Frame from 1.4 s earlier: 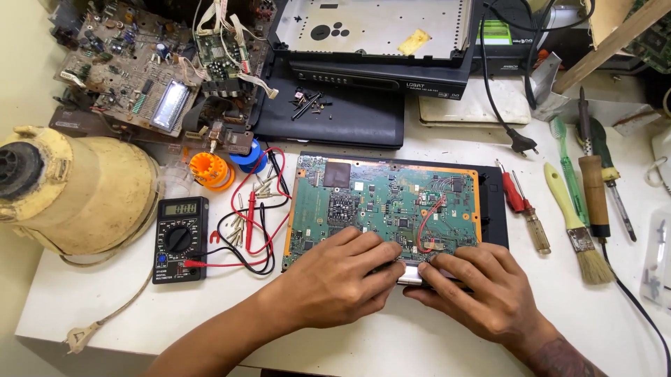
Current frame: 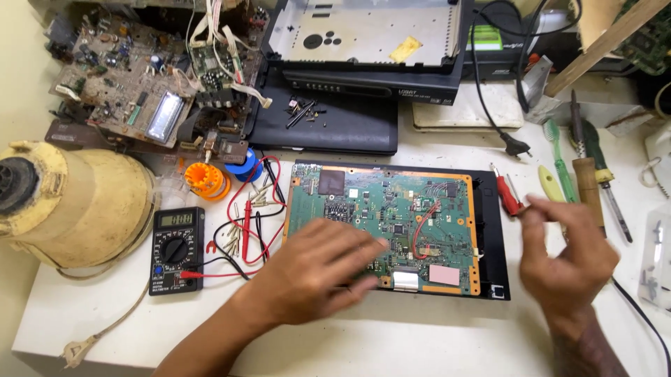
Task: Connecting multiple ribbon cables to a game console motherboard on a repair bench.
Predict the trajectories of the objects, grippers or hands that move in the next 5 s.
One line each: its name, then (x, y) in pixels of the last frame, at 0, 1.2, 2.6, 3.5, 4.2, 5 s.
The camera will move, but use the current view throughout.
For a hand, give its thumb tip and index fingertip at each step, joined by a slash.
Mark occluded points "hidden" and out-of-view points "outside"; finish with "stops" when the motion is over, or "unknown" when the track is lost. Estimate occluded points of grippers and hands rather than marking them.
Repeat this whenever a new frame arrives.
left hand: (376, 280)/(383, 248) (290, 195)/(287, 172) (289, 196)/(290, 179) (287, 196)/(290, 178) (288, 195)/(288, 175) (360, 207)/(374, 179)
right hand: (528, 216)/(525, 206) (500, 209)/(496, 194) (512, 196)/(514, 182) (499, 203)/(504, 186) (485, 270)/(480, 247) (486, 269)/(481, 252)

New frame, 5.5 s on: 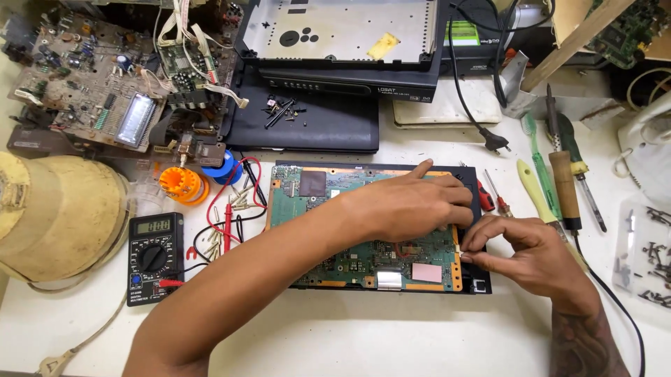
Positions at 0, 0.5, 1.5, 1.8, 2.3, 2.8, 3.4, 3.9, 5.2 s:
left hand: (447, 223)/(454, 229) (444, 229)/(455, 228) (404, 311)/(423, 184) (403, 310)/(420, 179) (405, 310)/(425, 175) (404, 314)/(428, 173) (314, 317)/(290, 169) (314, 298)/(266, 176) (314, 294)/(266, 174)
right hand: (466, 260)/(472, 253) (471, 256)/(468, 250) (465, 258)/(462, 247) stops

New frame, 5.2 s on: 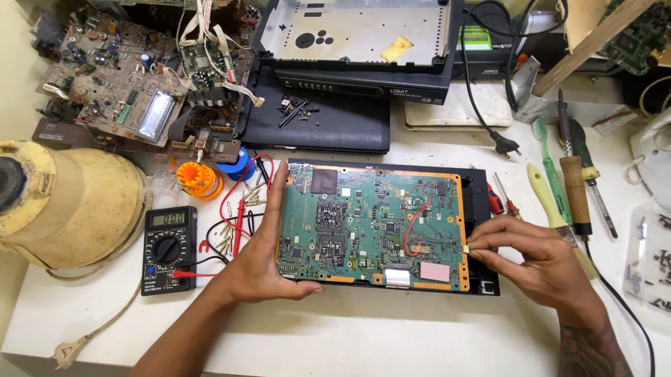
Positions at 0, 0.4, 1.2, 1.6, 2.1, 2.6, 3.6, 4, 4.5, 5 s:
left hand: (324, 289)/(281, 170) (326, 288)/(280, 171) (320, 296)/(280, 172) (317, 309)/(276, 178) (321, 298)/(276, 179) (322, 292)/(273, 178) (324, 289)/(274, 178) (323, 293)/(276, 178) (275, 219)/(275, 178) (277, 229)/(278, 182)
right hand: (476, 257)/(470, 246) (472, 258)/(471, 246) (481, 264)/(474, 243) (477, 264)/(483, 242) (476, 260)/(481, 237) (477, 260)/(484, 239) (478, 255)/(509, 251) (479, 255)/(504, 255) (497, 232)/(507, 228) (504, 215)/(499, 191)

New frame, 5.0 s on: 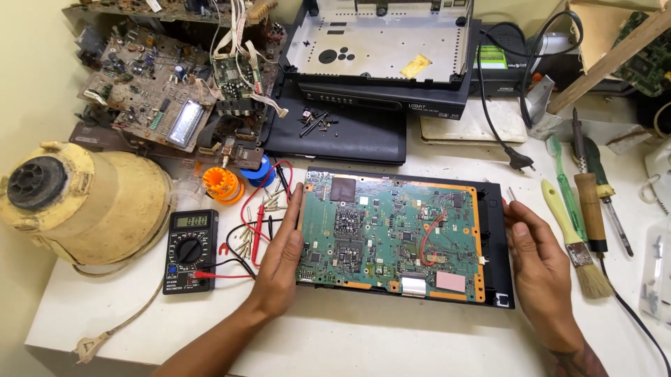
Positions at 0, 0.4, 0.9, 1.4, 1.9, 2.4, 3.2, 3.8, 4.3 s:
left hand: (298, 232)/(299, 189) (316, 240)/(305, 192) (302, 231)/(310, 194) (306, 226)/(306, 189) (309, 229)/(311, 194) (313, 232)/(311, 193) (309, 216)/(304, 175) (320, 215)/(313, 170) (316, 214)/(312, 170)
right hand: (518, 228)/(513, 204) (513, 224)/(503, 210) (504, 232)/(495, 221) (498, 234)/(492, 216) (496, 234)/(492, 216) (496, 234)/(490, 220) stops

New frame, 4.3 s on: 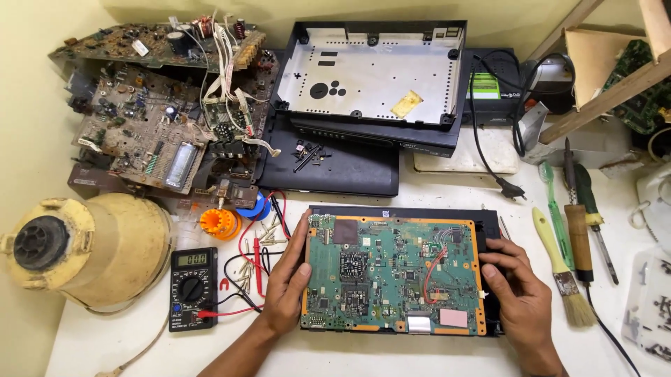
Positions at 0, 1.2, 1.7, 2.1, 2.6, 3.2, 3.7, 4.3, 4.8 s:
small screw: hidden hidden hidden hidden hidden (417, 287) (408, 303) (400, 324) (399, 324)
left hand: (308, 265)/(303, 218) (305, 186)/(314, 167) (320, 162)/(328, 160) (305, 164)/(325, 156) (324, 174)/(334, 163) (414, 289)/(427, 273) (388, 280)/(394, 257) (374, 290)/(382, 274) (372, 288)/(379, 272)
right hand: (487, 267)/(480, 256) (510, 236)/(503, 219) (507, 231)/(503, 217) (506, 233)/(503, 220) (523, 234)/(523, 220) (415, 302)/(425, 288) (419, 316)/(409, 301) (403, 339)/(400, 331) (408, 335)/(400, 325)

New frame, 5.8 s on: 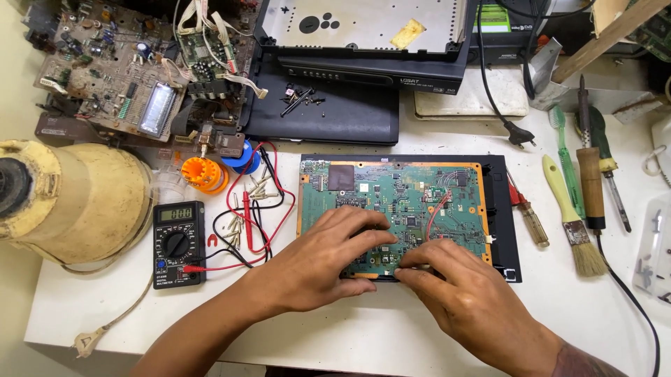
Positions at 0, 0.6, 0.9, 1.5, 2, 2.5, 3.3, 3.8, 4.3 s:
screwdriver with translucent amber handle: (530, 219) (530, 219) (530, 219) (560, 194) (524, 273) (458, 276) (421, 282) (426, 285) (421, 277)
left hand: (376, 290)/(393, 241) (376, 290)/(390, 242) (375, 290)/(392, 269) stops
right hand: (407, 281)/(396, 271) (408, 287)/(403, 275) (495, 230)/(491, 216) (551, 215)/(562, 194) (535, 286)/(536, 242) (460, 290)/(465, 235) (448, 304)/(432, 277) (450, 319)/(444, 285) (452, 297)/(438, 278)

